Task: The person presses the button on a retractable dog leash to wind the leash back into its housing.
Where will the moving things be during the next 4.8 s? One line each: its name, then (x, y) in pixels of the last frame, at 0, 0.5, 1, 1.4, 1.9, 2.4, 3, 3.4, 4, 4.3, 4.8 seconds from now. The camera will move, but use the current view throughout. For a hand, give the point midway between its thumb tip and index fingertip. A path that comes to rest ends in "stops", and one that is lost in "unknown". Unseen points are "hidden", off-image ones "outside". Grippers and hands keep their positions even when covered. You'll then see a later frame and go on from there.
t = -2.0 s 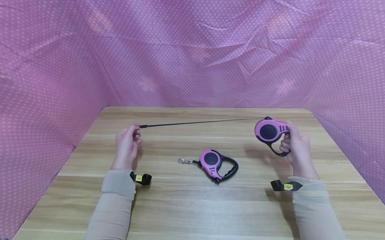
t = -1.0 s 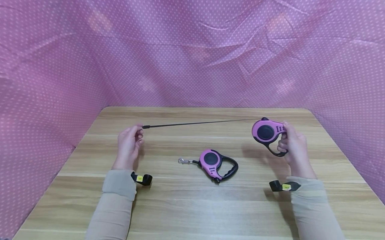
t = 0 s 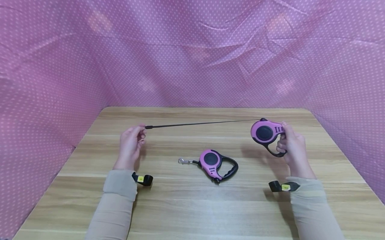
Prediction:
pink and black retractable dog leash: (267, 134) (267, 134) (267, 134) (266, 133) (266, 134) (262, 135) (259, 136) (257, 138) (253, 139) (251, 140) (248, 140)
left hand: (143, 126) (146, 126) (152, 127) (154, 129) (154, 130) (155, 131) (157, 132) (158, 133) (159, 133) stops
right hand: (280, 130) (279, 130) (280, 130) (279, 130) (279, 130) (274, 131) (271, 131) (269, 132) (264, 133) (262, 134) (260, 134)

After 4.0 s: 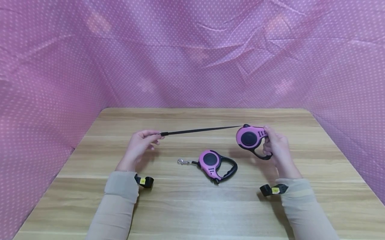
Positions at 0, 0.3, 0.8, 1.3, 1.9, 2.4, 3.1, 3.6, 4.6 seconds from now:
pink and black retractable dog leash: (252, 139) (250, 140) (248, 140) (246, 143) (242, 145) (240, 146) (238, 148) (236, 149) (233, 150)
left hand: (159, 134) (160, 135) (161, 135) (161, 136) (163, 137) (163, 137) (164, 138) (166, 139) (168, 139)
right hand: (263, 133) (262, 134) (259, 134) (256, 136) (254, 137) (251, 138) (248, 140) (247, 140) (244, 141)

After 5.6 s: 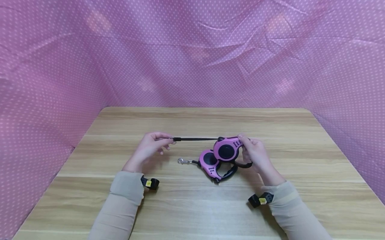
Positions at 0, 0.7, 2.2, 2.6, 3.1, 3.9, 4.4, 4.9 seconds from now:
pink and black retractable dog leash: (229, 152) (226, 154) (224, 155) (223, 156) (223, 156) (221, 157) stops
left hand: (171, 139) (173, 140) (176, 141) (177, 142) (179, 143) (182, 145) (185, 147) (187, 148)
right hand: (240, 143) (236, 144) (235, 146) (234, 146) (233, 147) (232, 147) stops

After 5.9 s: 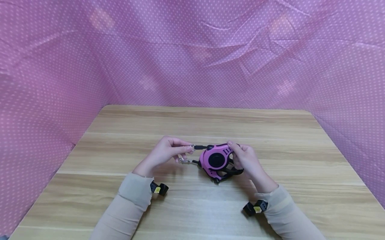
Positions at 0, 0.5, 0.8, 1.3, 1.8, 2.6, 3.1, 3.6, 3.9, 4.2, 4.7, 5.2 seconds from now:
pink and black retractable dog leash: (220, 159) (220, 159) (219, 159) (219, 159) (219, 158) (220, 153) (220, 145) (216, 139) (216, 139) (217, 139) (215, 139) (213, 138)
left hand: (190, 148) (190, 148) (190, 148) (190, 147) (192, 146) (194, 147) (193, 140) (191, 136) stops
right hand: (228, 149) (227, 149) (227, 148) (227, 149) (229, 148) (231, 144) (228, 136) (224, 131) (224, 132) (225, 133) (223, 134) (221, 134)

